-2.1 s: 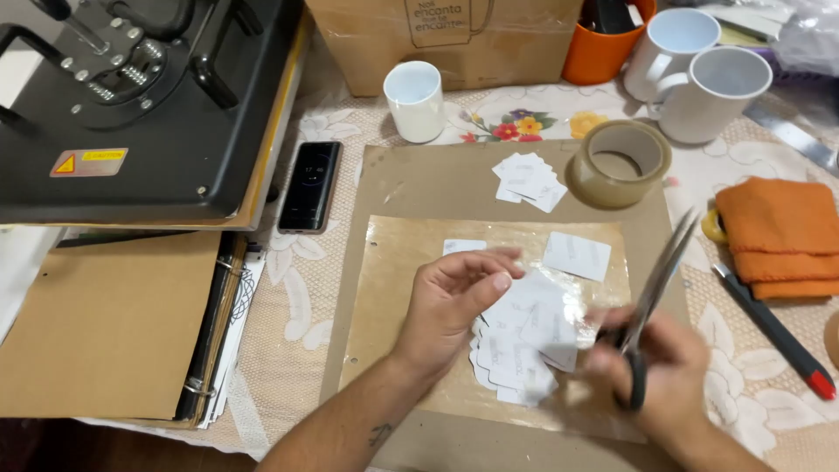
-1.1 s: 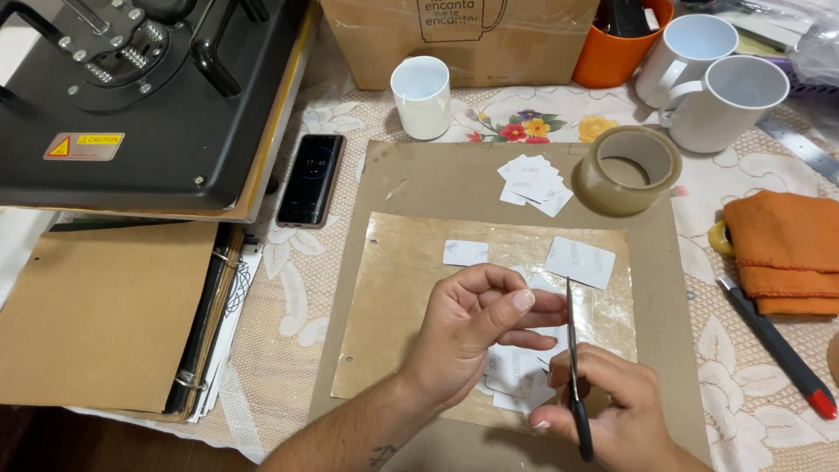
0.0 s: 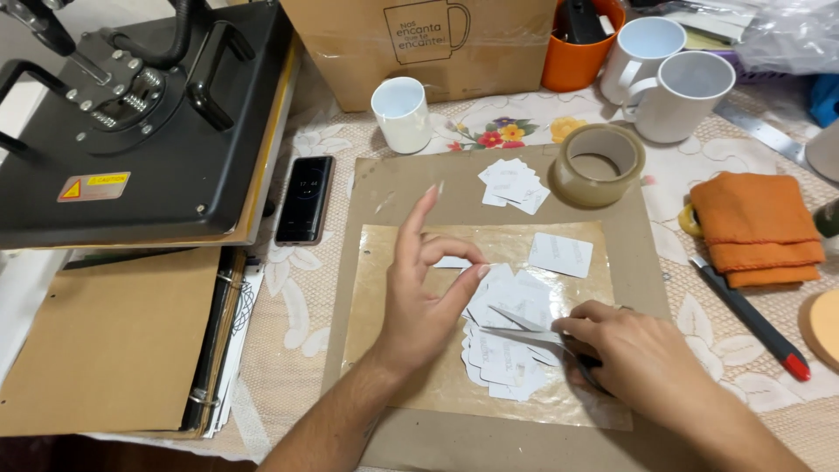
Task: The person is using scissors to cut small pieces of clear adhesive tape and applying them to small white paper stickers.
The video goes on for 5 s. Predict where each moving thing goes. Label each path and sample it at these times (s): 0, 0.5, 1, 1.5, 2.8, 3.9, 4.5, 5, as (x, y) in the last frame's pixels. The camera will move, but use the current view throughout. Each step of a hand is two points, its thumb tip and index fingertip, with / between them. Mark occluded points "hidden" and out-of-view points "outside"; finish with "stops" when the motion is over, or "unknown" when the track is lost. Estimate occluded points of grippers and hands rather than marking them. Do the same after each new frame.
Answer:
black-handled scissors: (557, 341) (581, 361) stops
large white paper sticker: (561, 254) (561, 254) (560, 251) (603, 230) (564, 223) (533, 265) (547, 342) (547, 342)
piece of clear tape: hidden hidden hidden hidden (473, 153) hidden (497, 228) (512, 234)
left hand: (487, 264)/(432, 189) (448, 281)/(402, 221) (455, 291)/(412, 231) (453, 294)/(412, 233) (500, 328)/(456, 166) (482, 243)/(366, 135) (458, 242)/(456, 237) (472, 241)/(483, 221)
right hand: (579, 360)/(560, 328) (582, 291)/(575, 272) (574, 278)/(582, 233) (619, 249)/(629, 224) (622, 231)/(581, 207) (569, 271)/(548, 251) (542, 256)/(541, 237) (538, 250)/(545, 246)

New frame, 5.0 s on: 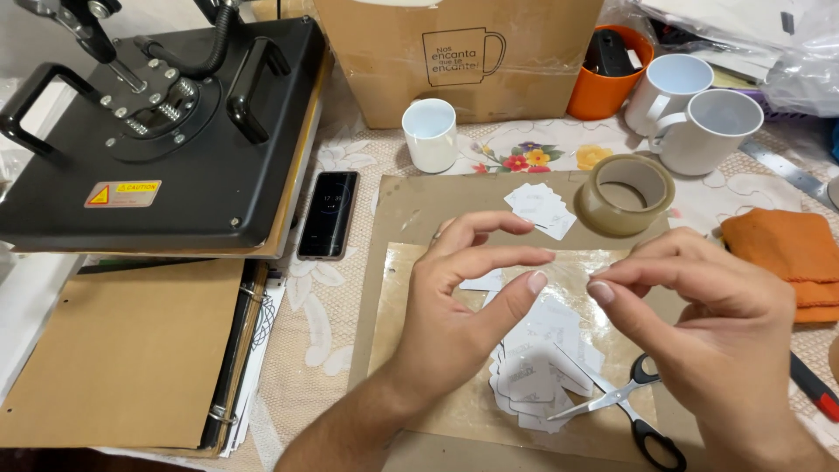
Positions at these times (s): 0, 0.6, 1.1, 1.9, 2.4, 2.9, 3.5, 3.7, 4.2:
black-handled scissors: (619, 393) (619, 393) (620, 394) (701, 447) (620, 407) (559, 348) (561, 333) (572, 301) (551, 312)
piece of clear tape: (574, 269) (567, 277) (541, 251) (506, 266) (555, 295) (538, 265) (535, 254) (506, 217) (441, 135)
left hand: (539, 276)/(549, 256) (545, 286)/(537, 280) (516, 272)/(508, 267) (499, 273)/(493, 266) (533, 309)/(542, 301) (519, 282)/(529, 275) (517, 273)/(527, 265) (461, 256)/(430, 196) (494, 249)/(445, 148)
right hand: (596, 286)/(604, 281) (604, 296)/(593, 279) (648, 441)/(621, 365) (756, 471)/(725, 438) (582, 451)/(595, 398) (536, 416)/(555, 372) (537, 373)/(568, 344) (556, 284)/(602, 279) (577, 293)/(600, 271)

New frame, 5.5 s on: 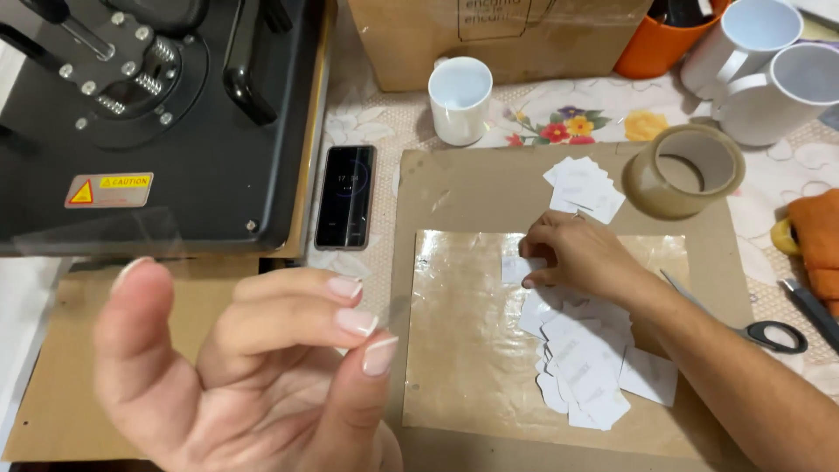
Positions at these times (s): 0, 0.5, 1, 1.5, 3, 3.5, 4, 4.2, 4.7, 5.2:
small white paper sticker: (520, 270) (571, 244) (582, 195) hidden hidden hidden hidden hidden hidden hidden
white paper sticker: hidden hidden hidden (596, 200) (699, 296) (703, 301) (629, 399) (599, 373) hidden hidden
piece of clear tape: (111, 239) (183, 239) (158, 270) (158, 282) (632, 206) (605, 205) (545, 201) (594, 249) (648, 281) (746, 270)
left hand: (373, 350)/(138, 288) (422, 357)/(208, 279) (417, 379)/(186, 316) (420, 385)/(189, 323) (676, 379)/(609, 219) (663, 363)/(604, 235) (580, 286)/(539, 201) (578, 290)/(587, 250) (632, 318)/(653, 294) (575, 207)/(583, 188)
right hand: (528, 284)/(532, 260) (573, 244)/(565, 236) (575, 208)/(570, 186) (568, 211)/(588, 168) (757, 271)/(636, 265) (703, 299)/(620, 270) (628, 420)/(586, 414) (605, 369)/(610, 344) (648, 304)/(641, 285) outside

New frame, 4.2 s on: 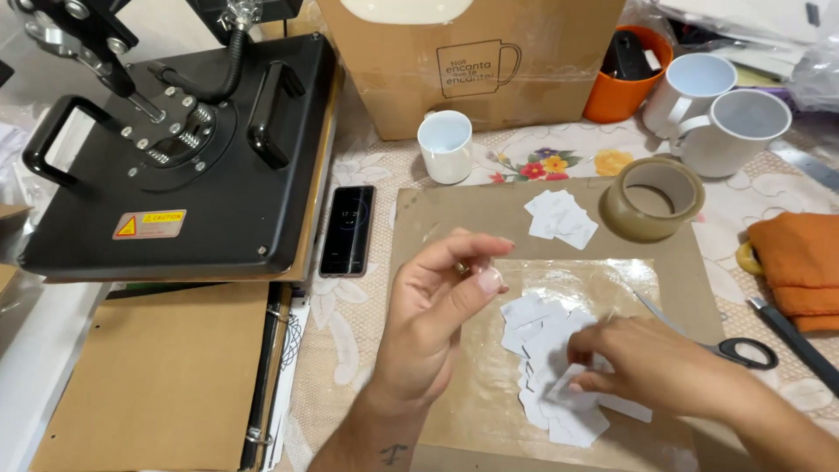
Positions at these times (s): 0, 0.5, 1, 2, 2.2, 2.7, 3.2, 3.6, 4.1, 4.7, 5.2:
small bunch of white stickers: (560, 218) (560, 218) (560, 218) (546, 226) (539, 222) (541, 202) (542, 190) (532, 195) (550, 196) (553, 204) (570, 215)
piece of clear tape: (509, 249) (560, 276) (637, 265) (809, 240) (804, 238) (749, 165) hidden hidden hidden hidden hidden
left hand: (497, 281)/(505, 250) (536, 301)/(554, 282) (540, 233)/(547, 216) (549, 230)/(549, 192) (541, 218)/(539, 186) (541, 170)/(535, 168) (511, 185)/(503, 185) (501, 191)/(492, 189) (529, 199)/(521, 178) (551, 228)/(538, 174) (513, 210)/(521, 184)
right hand: (573, 379)/(578, 357) (570, 299)/(565, 284) outside outside outside (727, 220)/(746, 168) (565, 201)/(603, 144) (573, 218)/(585, 159) (558, 206)/(582, 160) (559, 221)/(566, 163) (581, 215)/(589, 156)

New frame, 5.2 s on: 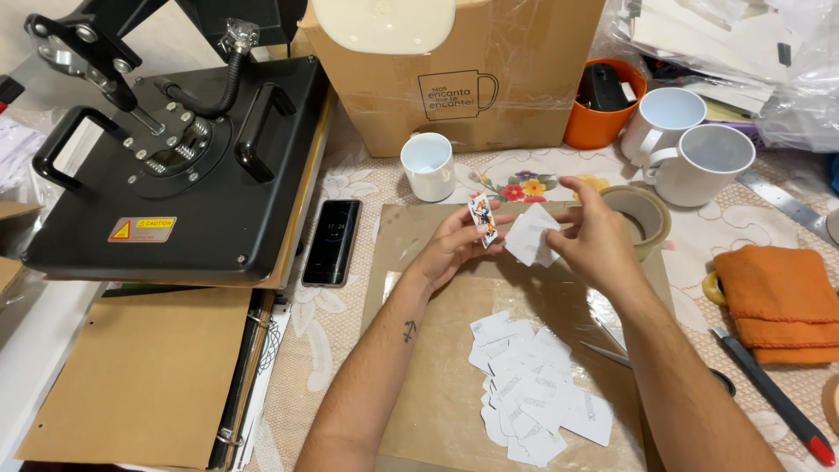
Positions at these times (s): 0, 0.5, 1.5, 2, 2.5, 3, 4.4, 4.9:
white sticker with printed picture: (484, 220) (510, 227) (532, 237) (533, 245) (527, 265) (493, 330) stops
strip of clear tape: hidden hidden hidden hidden hidden hidden (396, 136) (490, 239)
left hand: (486, 229)/(498, 203) (530, 250)/(517, 209) (519, 258)/(534, 228) (514, 265)/(534, 235) (537, 268)/(542, 248) (372, 174)/(387, 187) (384, 158)/(373, 117) (452, 241)/(425, 169)
right hand: (549, 236)/(560, 179) (530, 228)/(562, 174) (539, 248)/(536, 251) (530, 249)/(546, 259) (549, 272)/(543, 258) (521, 331)/(525, 309) (425, 151)/(408, 139) (548, 253)/(530, 238)

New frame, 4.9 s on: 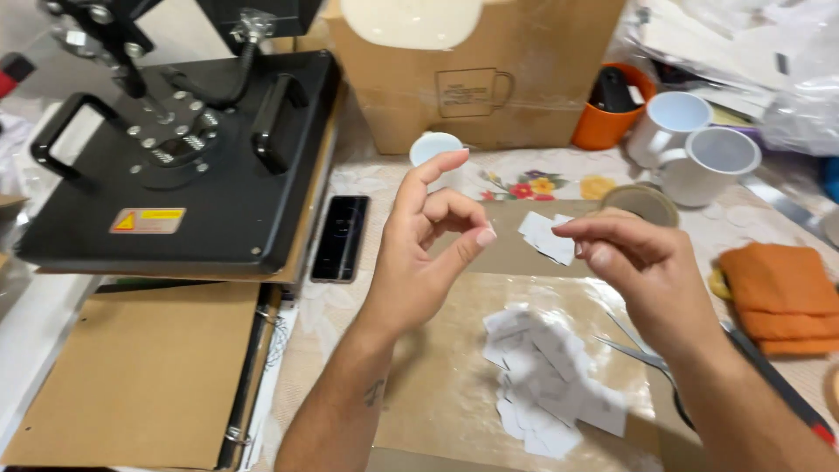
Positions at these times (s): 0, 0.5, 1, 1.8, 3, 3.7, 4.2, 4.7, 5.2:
black-handled scissors: (659, 363) (659, 363) (659, 363) (730, 416) (601, 383) (588, 341) (685, 357) hidden hidden
strip of clear tape: (522, 228) (620, 296) (581, 250) (574, 265) (575, 266) (479, 133) (461, 140) (409, 151) (389, 147)
left hand: (488, 228)/(460, 156) (589, 287)/(548, 200) (558, 256)/(557, 258) (566, 278)/(560, 273) (551, 282)/(558, 278) (532, 267)/(470, 156) (516, 254)/(449, 161) (468, 264)/(398, 175) (455, 266)/(389, 170)
right hand: (578, 242)/(557, 229) (642, 307)/(649, 303) (671, 359)/(682, 296) (739, 452)/(739, 423) (555, 401)/(575, 354) (581, 328)/(613, 321) (690, 385)/(702, 349) (557, 262)/(567, 227) (552, 268)/(567, 222)

